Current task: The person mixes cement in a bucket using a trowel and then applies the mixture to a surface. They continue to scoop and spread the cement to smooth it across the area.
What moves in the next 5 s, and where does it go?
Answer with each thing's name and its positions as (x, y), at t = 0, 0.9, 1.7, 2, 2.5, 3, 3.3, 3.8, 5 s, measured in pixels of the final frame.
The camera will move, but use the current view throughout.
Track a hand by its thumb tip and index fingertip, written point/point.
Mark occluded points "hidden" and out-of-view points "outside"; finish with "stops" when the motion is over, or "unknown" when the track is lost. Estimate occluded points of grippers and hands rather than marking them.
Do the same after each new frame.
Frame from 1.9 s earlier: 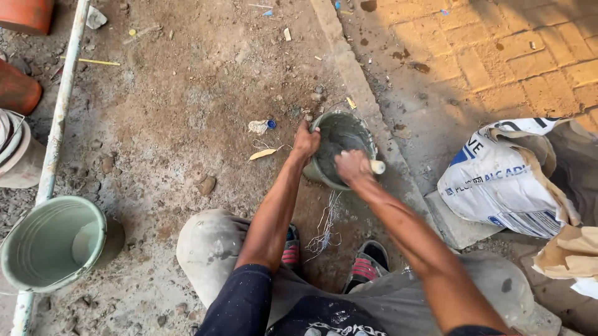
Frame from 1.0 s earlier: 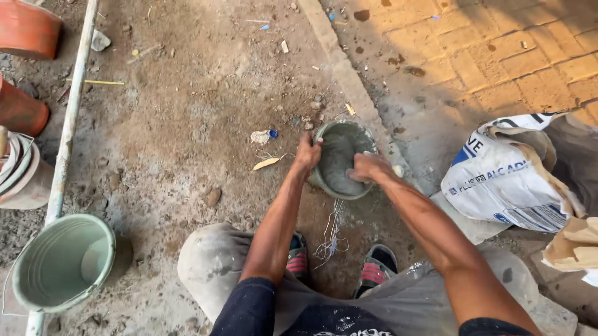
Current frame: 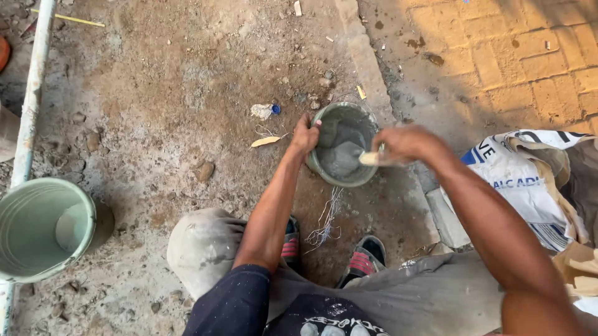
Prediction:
trowel with wooden handle: (371, 158) (385, 137) (370, 141) (386, 143) (359, 162) (378, 161) (363, 164) (383, 136) (340, 140)
small green bucket of cement: (343, 145) (341, 147) (346, 155) (344, 145) (345, 152) (345, 150) (347, 145) (345, 147) (343, 157)
left hand: (320, 120)/(315, 117) (313, 126)/(312, 129) (317, 126)/(314, 128) (315, 125)/(314, 127) (315, 129)/(314, 131) (318, 137)/(317, 138) (318, 126)/(317, 127) (316, 128)/(315, 127) (316, 133)/(314, 136)
right hand: (376, 160)/(375, 152) (377, 123)/(383, 126) (359, 135)/(362, 135) (373, 138)/(380, 135) (357, 154)/(363, 155) (358, 163)/(361, 166) (350, 153)/(352, 156) (367, 134)/(368, 138) (338, 135)/(339, 137)

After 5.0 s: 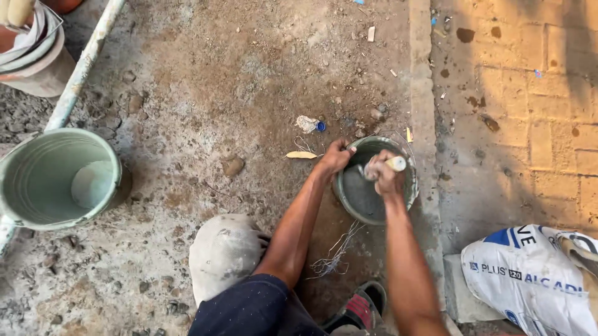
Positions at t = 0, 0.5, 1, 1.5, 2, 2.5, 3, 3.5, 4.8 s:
trowel with wooden handle: (383, 166) (412, 182) (411, 210) (426, 201) (408, 197) (401, 176) (414, 176) (438, 192) (417, 200)
small green bucket of cement: (375, 180) (381, 169) (379, 179) (378, 176) (375, 181) (378, 187) (380, 171) (378, 172) (383, 172)
right hand: (383, 160)/(383, 163) (419, 171)/(425, 174) (419, 197)/(424, 203) (421, 188)/(429, 194) (399, 184)/(402, 189) (392, 169)/(401, 171) (431, 164)/(438, 168) (444, 173)/(443, 179) (404, 191)/(408, 193)

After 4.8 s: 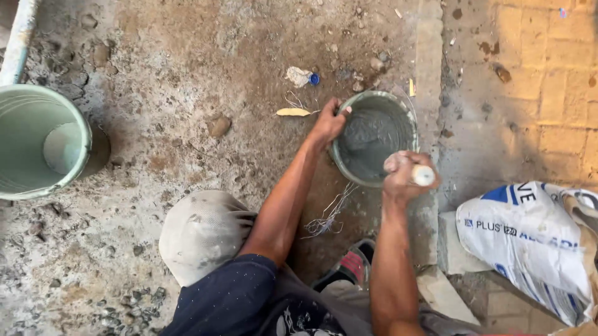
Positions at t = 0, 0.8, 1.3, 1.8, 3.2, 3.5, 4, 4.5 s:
trowel with wooden handle: (409, 171) (400, 167) (394, 180) (438, 140) (414, 141) (399, 158) (422, 149) (421, 131)
left hand: (350, 111)/(346, 112) (355, 113)/(350, 107) (356, 113)/(351, 110) (354, 112)/(349, 111) (357, 114)/(355, 120) (358, 113)/(357, 118) (353, 116)/(352, 121) (352, 118)/(352, 123)
right hand: (396, 162)/(400, 163) (415, 153)/(415, 160) (400, 169)/(402, 170) (445, 136)/(445, 140) (406, 142)/(406, 132) (394, 161)/(401, 163) (397, 157)/(405, 155) (396, 143)/(404, 141)

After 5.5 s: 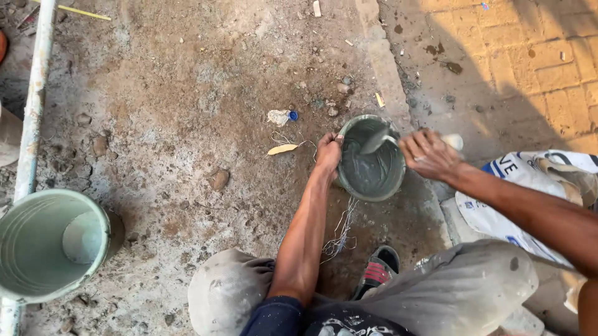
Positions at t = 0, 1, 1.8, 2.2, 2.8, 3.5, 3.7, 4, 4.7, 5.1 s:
trowel with wooden handle: (404, 142) (429, 140) (409, 171) (394, 170) (413, 165) (395, 149) (437, 133) (415, 157) (424, 141) (396, 133)
small green bucket of cement: (371, 158) (374, 150) (374, 155) (374, 155) (380, 149) (372, 156) (373, 146) (372, 146) (372, 154) (373, 160)
right hand: (407, 143)/(405, 133) (391, 162)/(401, 166) (390, 168)/(401, 173) (382, 169)/(390, 168) (387, 158)/(397, 163) (398, 160)/(404, 158) (405, 157)/(410, 157) (389, 167)/(403, 172) (395, 159)/(405, 163) (393, 146)/(388, 136)

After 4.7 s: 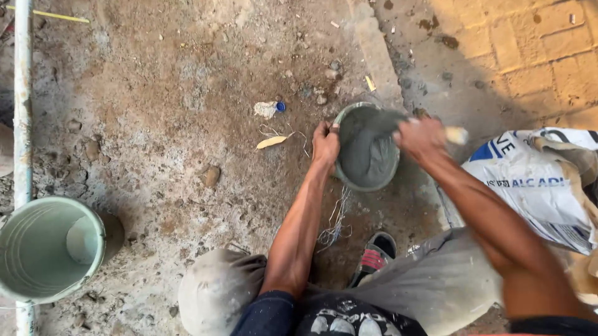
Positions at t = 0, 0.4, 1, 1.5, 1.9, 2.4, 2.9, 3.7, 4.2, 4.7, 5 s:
trowel with wooden handle: (419, 130) (388, 123) (400, 132) (400, 142) (397, 157) (414, 123) (371, 129) (416, 131) (395, 165) (404, 141) (409, 150)
small green bucket of cement: (366, 147) (367, 152) (369, 143) (369, 142) (366, 144) (366, 145) (356, 154) (361, 143) (363, 165) (363, 150) (369, 146)
right hand: (390, 150)/(400, 154) (386, 137)/(380, 127) (390, 148)/(394, 146) (392, 143)/(394, 144) (391, 147)/(392, 159) (395, 135)/(397, 133) (356, 150)/(358, 142) (384, 142)/(388, 141) (373, 159)/(378, 157) (380, 160)/(384, 152) (386, 153)/(393, 154)

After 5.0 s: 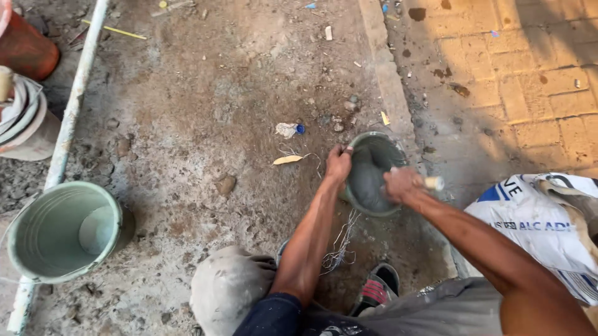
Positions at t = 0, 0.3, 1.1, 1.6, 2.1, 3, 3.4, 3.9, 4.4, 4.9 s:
trowel with wooden handle: (413, 181) (404, 177) (416, 186) (429, 173) (400, 181) (400, 154) (408, 172) (410, 161) (417, 183) (420, 172)
right hand: (391, 182)/(398, 183) (383, 171)/(394, 178) (399, 185)/(402, 184) (392, 180)/(406, 188) (373, 191)/(378, 189) (400, 157)/(386, 148) (403, 176)/(406, 176) (390, 178)/(399, 181) (388, 195)/(391, 193) (399, 176)/(409, 177)

